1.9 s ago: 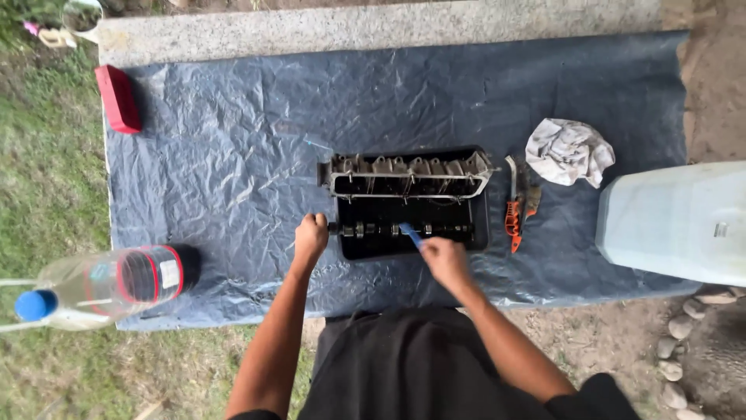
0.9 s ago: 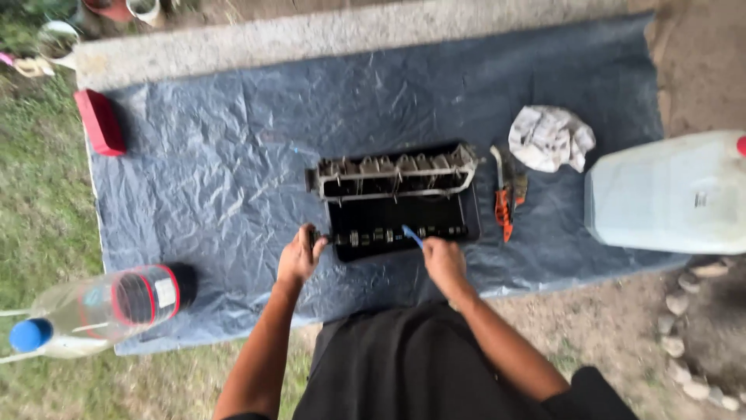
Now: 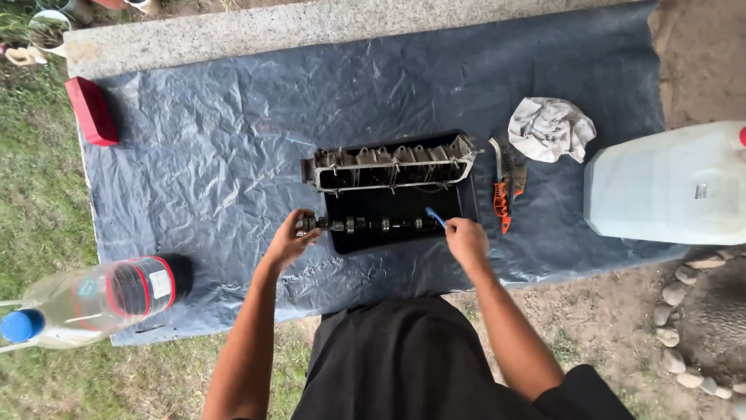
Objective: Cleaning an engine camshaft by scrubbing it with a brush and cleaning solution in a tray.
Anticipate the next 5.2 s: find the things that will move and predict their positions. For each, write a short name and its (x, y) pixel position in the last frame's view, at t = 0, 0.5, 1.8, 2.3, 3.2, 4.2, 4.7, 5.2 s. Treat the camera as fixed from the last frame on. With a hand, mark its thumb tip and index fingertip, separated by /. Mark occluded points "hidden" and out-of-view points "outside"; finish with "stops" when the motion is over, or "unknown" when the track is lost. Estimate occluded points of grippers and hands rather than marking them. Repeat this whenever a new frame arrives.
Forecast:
blue toothbrush: (439, 219) (420, 206) (422, 210) (435, 220) (440, 221) (455, 214) (444, 206) (458, 203)
left hand: (322, 228)/(315, 213) (325, 224)/(310, 208) (312, 209)/(312, 234) (317, 245)/(311, 225) (314, 228)/(311, 244) (322, 230)/(315, 236) (321, 238)/(310, 228) (309, 221)/(312, 242)
right hand: (447, 223)/(444, 222) (433, 203)/(432, 206) (431, 224)/(432, 220) (445, 231)/(445, 234) (448, 237)/(446, 241) (465, 227)/(462, 229) (454, 215)/(450, 212) (460, 221)/(456, 218)

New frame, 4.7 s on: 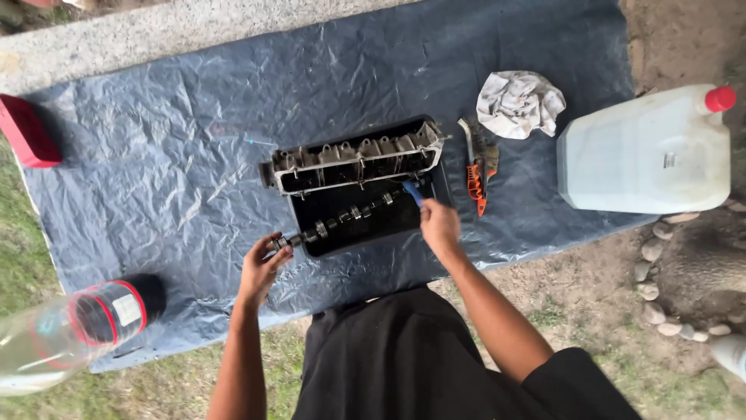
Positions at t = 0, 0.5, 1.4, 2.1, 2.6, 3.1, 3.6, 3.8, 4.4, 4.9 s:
dark metal camshaft: (350, 215) (352, 213) (357, 228) (358, 228) (349, 224) (348, 217) (349, 221) stops
blue toothbrush: (416, 195) (430, 191) (439, 205) (437, 209) (423, 205) (436, 188) (425, 193) (425, 192) (417, 202) (420, 185)
left hand: (289, 243)/(278, 231) (276, 224)/(282, 245) (294, 260)/(284, 244) (306, 261)/(291, 234) (301, 274)/(290, 264) (286, 245)/(283, 257) (286, 242)/(282, 256) (289, 255)/(276, 256) (291, 263)/(275, 255) (294, 266)/(283, 242)
right hand: (427, 204)/(423, 201) (433, 210)/(429, 207) (447, 218)/(443, 218) (443, 222)/(439, 220) (429, 217)/(426, 213) (431, 209)/(429, 206) (425, 207)/(423, 205) (423, 209)/(421, 206) (422, 214)/(419, 214) (429, 201)/(425, 204)

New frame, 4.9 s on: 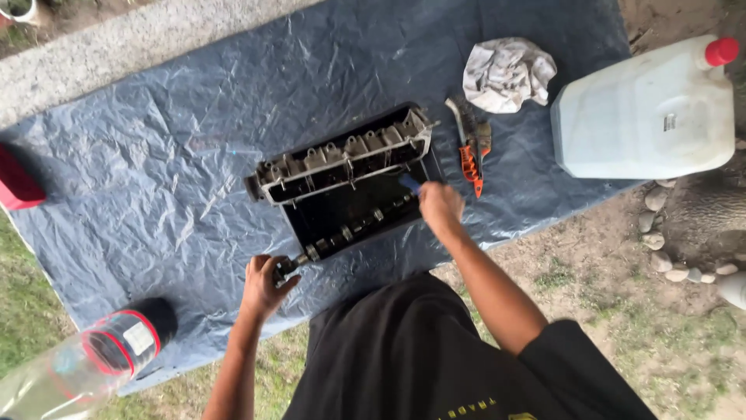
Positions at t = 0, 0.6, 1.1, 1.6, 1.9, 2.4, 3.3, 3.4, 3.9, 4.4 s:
blue toothbrush: (413, 184) (417, 208) (415, 198) (412, 190) (422, 187) (421, 189) (419, 201) stops
left hand: (298, 285)/(283, 262) (292, 282)/(281, 262) (294, 289)/(285, 260) (291, 290)/(288, 276) (289, 283)/(284, 264) (292, 287)/(284, 264) (301, 283)/(285, 271) (296, 281)/(285, 272) (296, 280)/(288, 272) (316, 296)/(295, 279)
right hand: (423, 201)/(420, 203) (425, 220)/(422, 221) (429, 205)/(423, 207) (426, 205)/(421, 198) (431, 204)/(426, 197) (428, 201)/(424, 198) (429, 209)/(425, 207) stops

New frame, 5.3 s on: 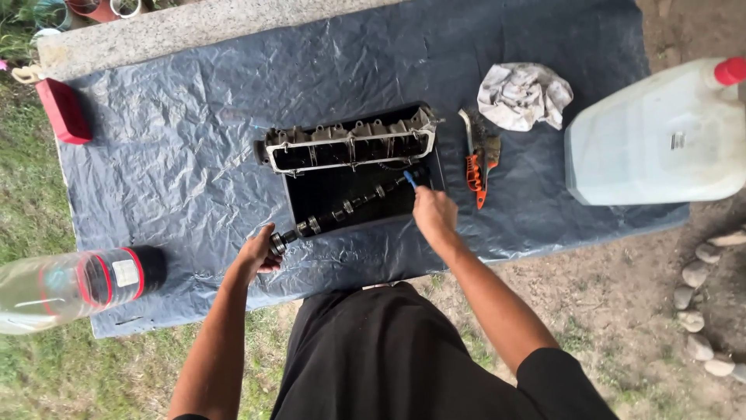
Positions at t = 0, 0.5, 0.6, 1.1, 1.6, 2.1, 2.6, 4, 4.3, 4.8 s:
blue toothbrush: (413, 182) (415, 186) (426, 178) (414, 189) (407, 187) (412, 178) (412, 191) (408, 194) (394, 199) (394, 197)
left hand: (275, 224)/(280, 249) (291, 251)/(274, 231) (287, 249)/(273, 231) (271, 227)/(279, 244) (277, 227)/(282, 243) (279, 237)/(283, 259) (284, 239)/(280, 238) (272, 231)/(274, 227) stops
right hand: (421, 198)/(417, 195) (425, 196)/(422, 197) (430, 195)/(428, 194) (423, 202)/(421, 201) (418, 202)/(415, 203) (418, 197)/(416, 197) (419, 201)/(416, 199) (411, 207)/(409, 206) (401, 208)/(399, 205) (402, 210)/(400, 208)

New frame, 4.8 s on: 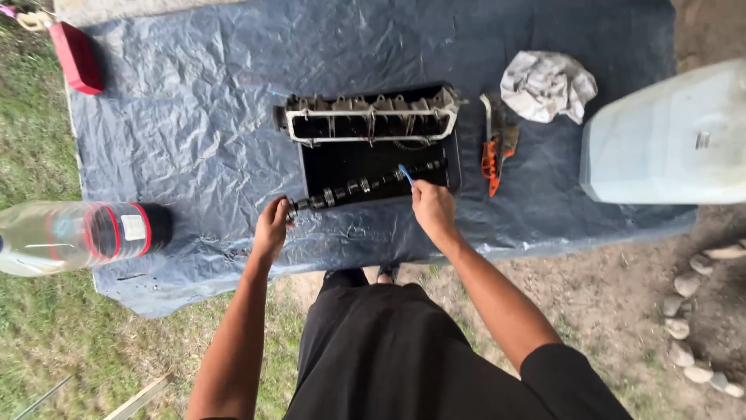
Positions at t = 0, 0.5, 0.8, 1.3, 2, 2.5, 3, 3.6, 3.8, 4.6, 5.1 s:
blue toothbrush: (408, 176) (395, 190) (402, 173) (395, 177) (402, 185) (407, 179) (404, 170) (411, 183) (394, 162) (383, 186) (393, 181)
left hand: (283, 201)/(284, 198) (296, 222)/(281, 199) (282, 201)/(285, 207) (292, 218)/(282, 199) (292, 205)/(281, 191) (292, 208)/(287, 197) (298, 224)/(287, 207) (292, 203)/(286, 196) (290, 210)/(282, 196) (286, 206)/(282, 199) (292, 216)/(280, 199)
right hand: (415, 190)/(413, 187) (404, 201)/(400, 198) (409, 189)/(407, 184) (403, 189)/(400, 187) (413, 193)/(411, 192) (413, 187)/(411, 185) (411, 183)/(408, 181) (417, 189)/(415, 187) (409, 169)/(407, 167) (391, 205)/(387, 199) (398, 194)/(395, 190)

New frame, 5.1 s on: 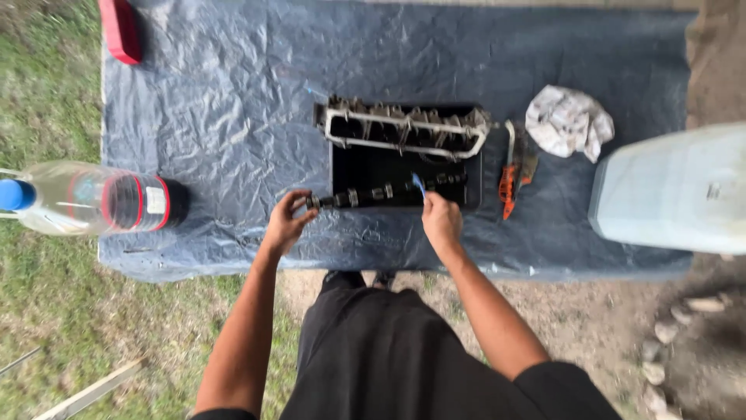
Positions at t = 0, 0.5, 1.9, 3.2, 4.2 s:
blue toothbrush: (421, 186) (400, 186) (397, 189) (396, 188) (419, 165)
left hand: (320, 204)/(310, 187) (320, 200)/(310, 186) (314, 176)/(308, 190) (320, 193)/(311, 189) (317, 191)/(310, 182)
right hand: (424, 198)/(421, 195) (406, 197)/(403, 193) (400, 204)/(398, 201) (402, 203)/(398, 198) (426, 175)/(423, 172)

